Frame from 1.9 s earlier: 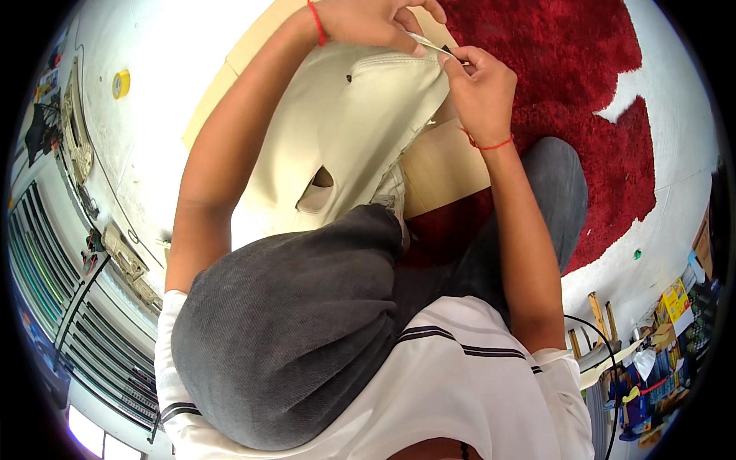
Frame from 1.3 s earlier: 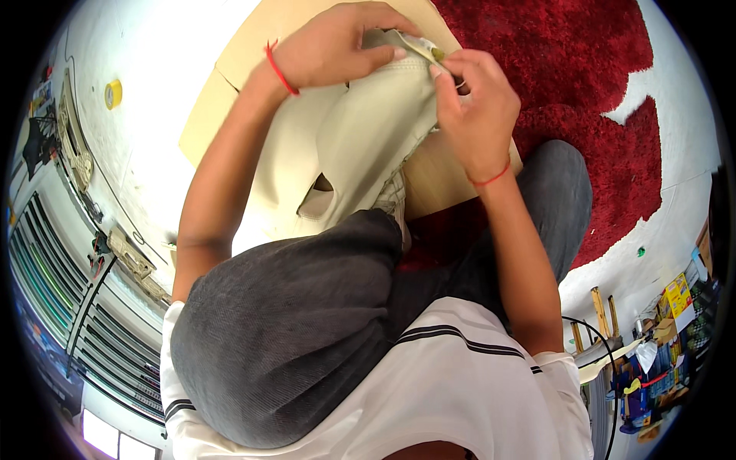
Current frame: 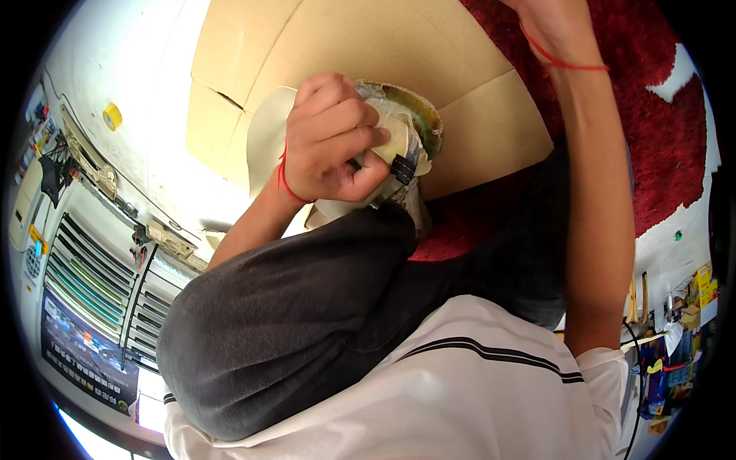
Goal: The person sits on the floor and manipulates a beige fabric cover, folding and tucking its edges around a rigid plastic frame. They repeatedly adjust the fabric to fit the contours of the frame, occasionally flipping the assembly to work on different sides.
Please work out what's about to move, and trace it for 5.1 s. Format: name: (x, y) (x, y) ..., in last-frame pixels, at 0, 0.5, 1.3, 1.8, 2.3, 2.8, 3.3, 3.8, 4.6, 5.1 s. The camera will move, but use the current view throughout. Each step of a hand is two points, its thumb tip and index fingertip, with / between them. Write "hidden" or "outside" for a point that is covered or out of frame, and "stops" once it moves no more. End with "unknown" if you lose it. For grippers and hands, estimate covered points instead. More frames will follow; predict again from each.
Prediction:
beige fabric-covered panel: (368, 155) (371, 154) (374, 153) (371, 154) (373, 153) (373, 157) (364, 186) (346, 161) (348, 162) (352, 157)
left hand: (362, 151)/(377, 137) (359, 146)/(373, 130) (363, 138)/(373, 128) (371, 144)/(388, 127) (371, 151)/(391, 135) (371, 147)/(382, 139) (368, 138)/(389, 130) (412, 83)/(424, 82) (427, 103)/(430, 86) (430, 105)/(424, 82)
right hand: outside (449, 88)/(417, 77) (524, 69)/(526, 74) (433, 121)/(421, 110) (564, 32)/(557, 43) (464, 113)/(466, 114) (564, 67)/(551, 69) (425, 131)/(448, 115) (438, 116)/(453, 117) (434, 116)/(450, 114)

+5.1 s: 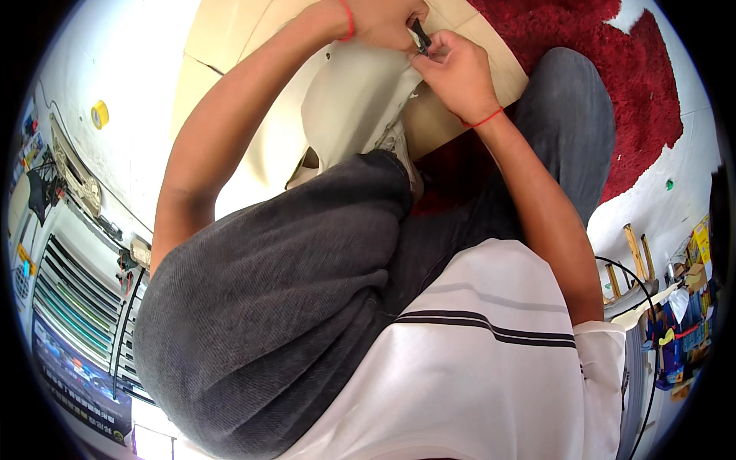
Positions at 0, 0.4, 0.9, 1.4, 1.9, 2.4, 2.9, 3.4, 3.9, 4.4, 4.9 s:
left hand: (411, 48)/(404, 31) (414, 47)/(396, 29) (408, 31)/(395, 17) (403, 49)/(395, 34) (402, 43)/(396, 32) (401, 45)/(397, 33) (404, 45)/(402, 32) (405, 44)/(404, 31) (402, 40)/(397, 30) (397, 37)/(396, 34) (398, 35)/(404, 35)
right hand: (416, 60)/(431, 60) (405, 57)/(424, 57) (397, 62)/(410, 51) (400, 57)/(401, 67) (395, 64)/(394, 65) (390, 71)/(392, 65) (391, 76)/(391, 62) (396, 77)/(394, 63) (403, 53)/(411, 52) (394, 63)/(407, 61) (404, 58)/(411, 60)

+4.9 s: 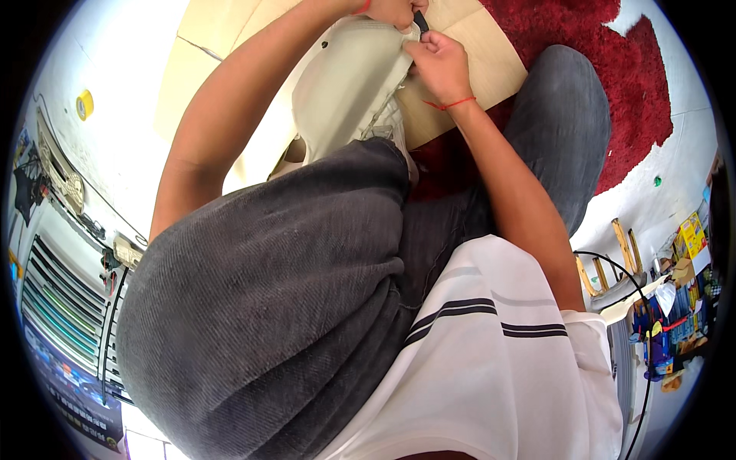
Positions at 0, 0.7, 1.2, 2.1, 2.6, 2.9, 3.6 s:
beige fabric-covered panel: (329, 90) (321, 81) (312, 104) (319, 110) (316, 115) (321, 114) (323, 116)
left hand: (397, 22)/(403, 23) (323, 6)/outside (348, 37)/(329, 37) (374, 40)/(363, 40) (358, 39)/(369, 14) (376, 76)/(375, 33) (385, 69)/(387, 36)
right hand: (402, 45)/(408, 48) (394, 43)/(404, 28) (385, 40)/(383, 27) (398, 50)/(386, 46) (390, 32)/(382, 24) (385, 31)/(383, 29) (391, 27)/(384, 29)

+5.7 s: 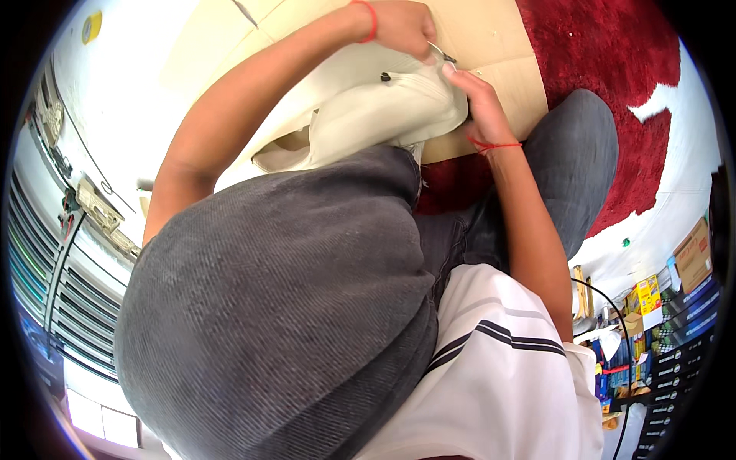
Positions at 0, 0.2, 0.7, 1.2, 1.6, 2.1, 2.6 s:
beige fabric-covered panel: (345, 109) (333, 100) (323, 99) (299, 74) (310, 77) (313, 69) (301, 70)
left hand: (426, 58)/(419, 54) (438, 56)/(433, 50) (413, 35)/(418, 34) (392, 86)/(381, 52) (426, 97)/(397, 35) (439, 86)/(424, 38) (437, 92)/(433, 31)
right hand: (446, 68)/(433, 68) (436, 70)/(427, 71) (449, 67)/(435, 61) (451, 58)/(447, 57) (458, 85)/(456, 74) (448, 84)/(457, 72) (447, 82)/(451, 78)

